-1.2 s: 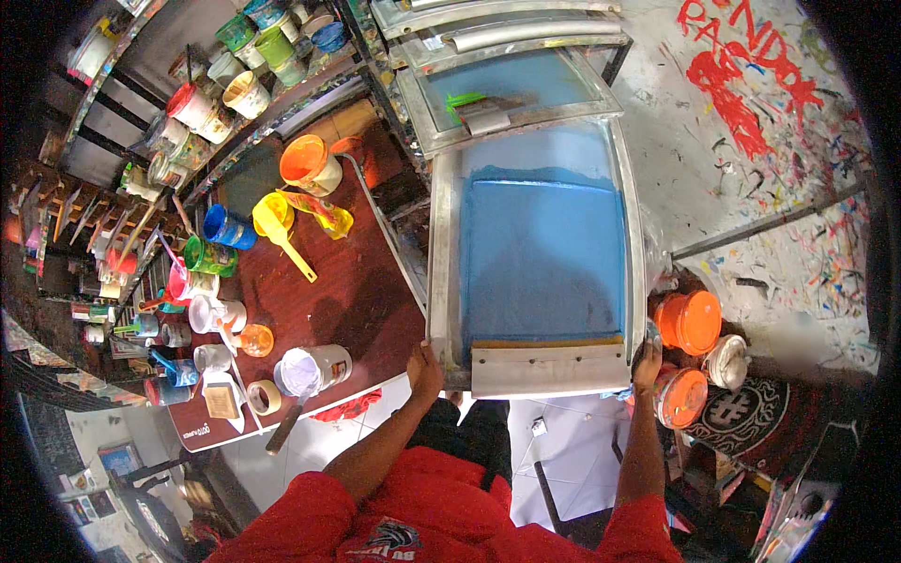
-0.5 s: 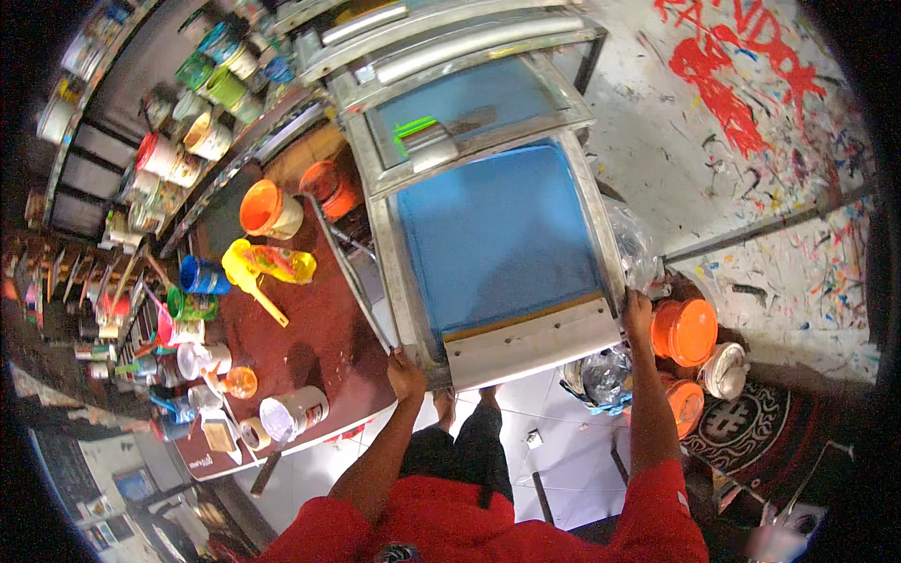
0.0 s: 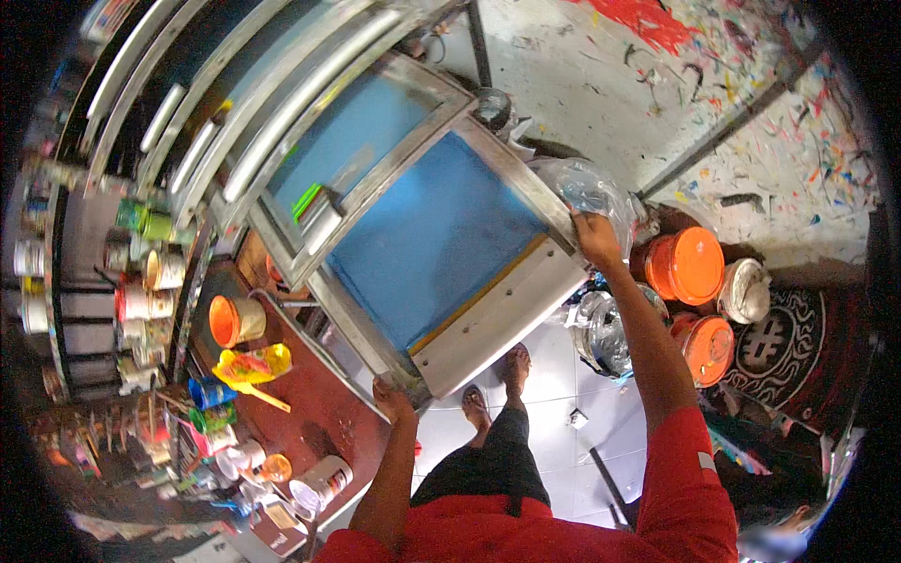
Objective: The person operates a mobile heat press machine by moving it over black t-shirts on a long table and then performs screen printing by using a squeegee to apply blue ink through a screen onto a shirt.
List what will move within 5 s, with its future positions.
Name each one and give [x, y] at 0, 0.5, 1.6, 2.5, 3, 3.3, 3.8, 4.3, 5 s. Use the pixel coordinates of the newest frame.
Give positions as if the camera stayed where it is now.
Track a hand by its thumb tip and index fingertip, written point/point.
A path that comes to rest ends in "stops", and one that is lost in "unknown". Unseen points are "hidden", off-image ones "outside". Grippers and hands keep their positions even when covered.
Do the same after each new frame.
blue printing screen with squeegee: [439, 246] [427, 219] [389, 200] [381, 228] [381, 228] [381, 228] hidden hidden hidden
left hand: [373, 380]/[378, 374] [345, 366]/[351, 362] [303, 329]/[318, 328] [472, 414]/[466, 405] outside outside outside outside outside
right hand: [573, 211]/[577, 225] [540, 191]/[543, 204] [503, 157]/[501, 161] [580, 276]/[590, 260] [433, 456]/[441, 446] [403, 499]/[412, 493] [310, 547]/[316, 542] [287, 540]/[290, 536] [212, 536]/[215, 534]

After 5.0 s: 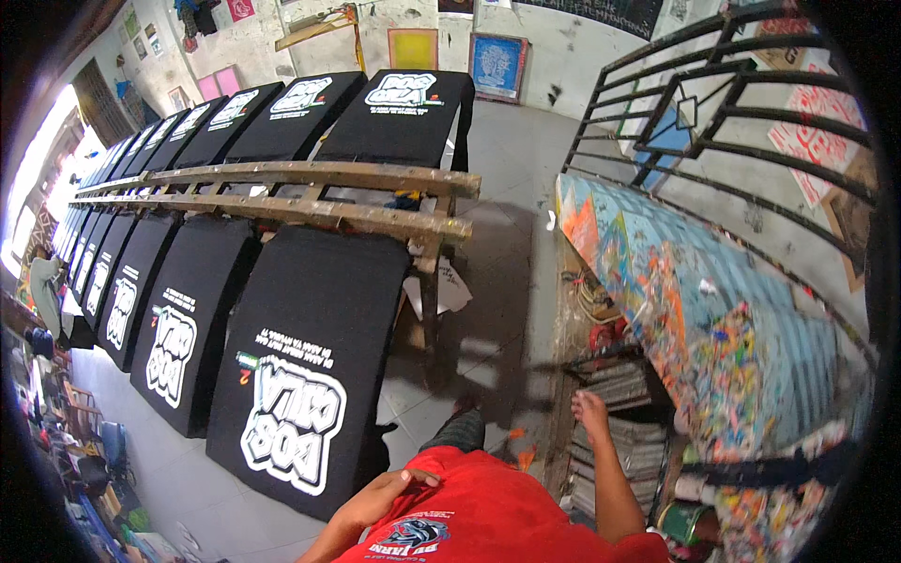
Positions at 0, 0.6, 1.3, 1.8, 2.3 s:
left hand: [405, 469]/[433, 484] [524, 187]/[537, 204] [510, 68]/[516, 79] [475, 36]/[475, 42] [423, 32]/[417, 35]
right hand: [579, 394]/[575, 393] [590, 311]/[589, 317] [537, 109]/[536, 114] [541, 95]/[543, 100] [428, 20]/[424, 21]

